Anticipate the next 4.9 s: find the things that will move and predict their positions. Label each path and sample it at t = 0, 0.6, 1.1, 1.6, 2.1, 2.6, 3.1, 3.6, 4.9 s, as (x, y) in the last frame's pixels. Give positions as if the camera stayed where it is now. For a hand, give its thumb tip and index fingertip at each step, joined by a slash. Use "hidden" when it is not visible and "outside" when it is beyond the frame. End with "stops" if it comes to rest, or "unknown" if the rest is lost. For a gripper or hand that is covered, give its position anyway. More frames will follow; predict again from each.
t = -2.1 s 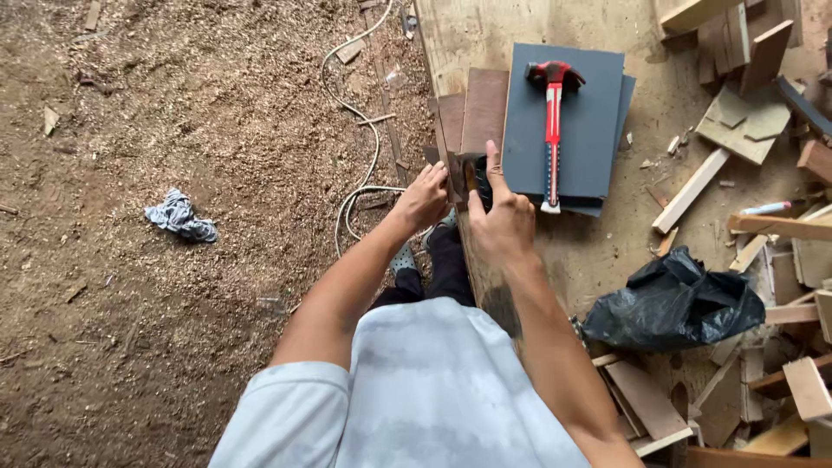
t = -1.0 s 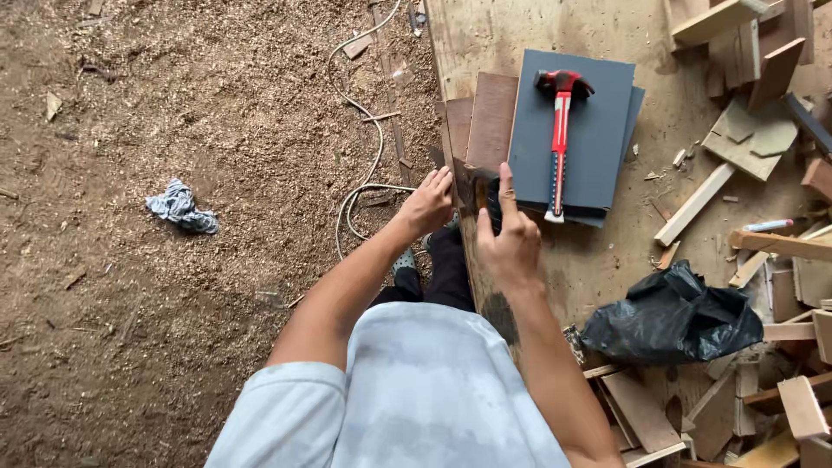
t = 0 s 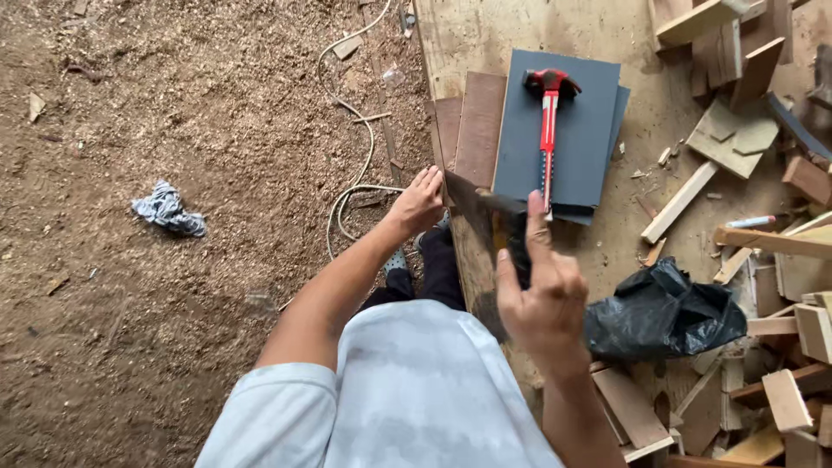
hand saw with black handle: (494, 221) (495, 209) (471, 197) (484, 213) (462, 192) (460, 189) (496, 228) (469, 209) (483, 258)
right hand: (509, 260)/(543, 204) (511, 240)/(543, 179) (477, 210)/(503, 154) (498, 234)/(505, 209) (466, 193)/(473, 177) (470, 190)/(482, 171) (515, 230)/(525, 209) (478, 238)/(491, 221) (496, 317)/(511, 281)

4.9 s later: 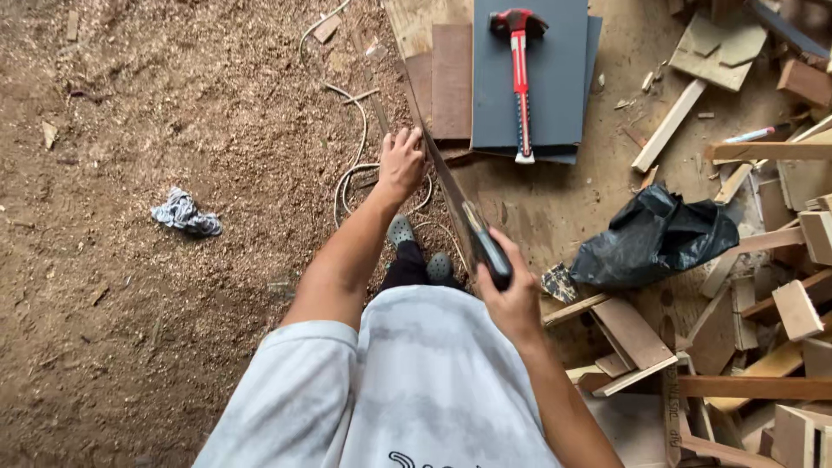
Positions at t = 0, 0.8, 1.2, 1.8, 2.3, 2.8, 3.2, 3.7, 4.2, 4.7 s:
hand saw with black handle: (462, 212) (463, 231) (462, 228) (461, 227) (450, 190) (440, 173) (454, 218) (470, 247) (463, 216) (447, 185)
left hand: (430, 163)/(420, 145) (395, 118)/(402, 132) (399, 117)/(410, 136) (404, 121)/(414, 139) (405, 122)/(414, 146) (400, 119)/(410, 137) (400, 118)/(409, 144) (401, 122)/(412, 148) (404, 119)/(414, 142) (400, 122)/(409, 147)
right hand: (481, 268)/(493, 231) (477, 296)/(492, 254) (480, 299)/(496, 261) (484, 296)/(494, 253) (469, 265)/(480, 223) (456, 232)/(465, 191) (474, 279)/(483, 236) (490, 315)/(501, 266) (487, 289)/(492, 242) (462, 253)/(472, 211)

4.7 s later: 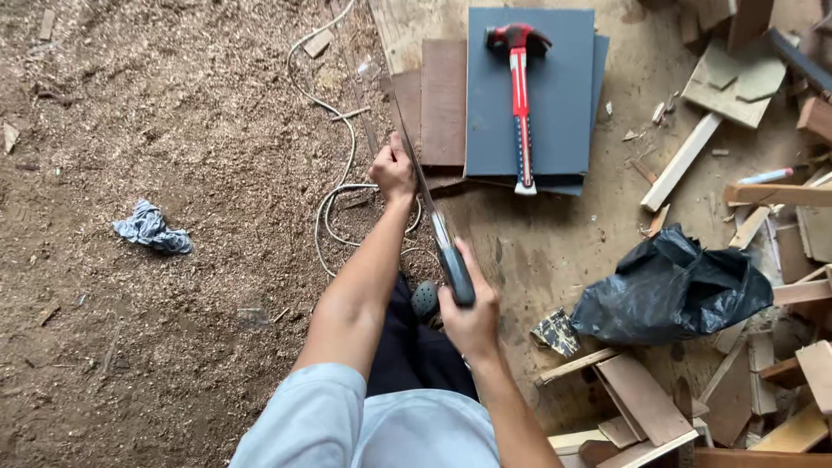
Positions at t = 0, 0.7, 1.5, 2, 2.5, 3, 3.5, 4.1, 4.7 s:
hand saw with black handle: (434, 216) (440, 244) (454, 285) (464, 287) (427, 197) (422, 192) (431, 216) (437, 238) (447, 255)
right hand: (449, 292)/(461, 246) (461, 326)/(472, 277) (474, 356)/(485, 301) (501, 373)/(507, 315) (455, 275)/(464, 225) (443, 258)/(452, 210) (450, 297)/(459, 248) (459, 314)/(469, 268) (478, 345)/(485, 290)

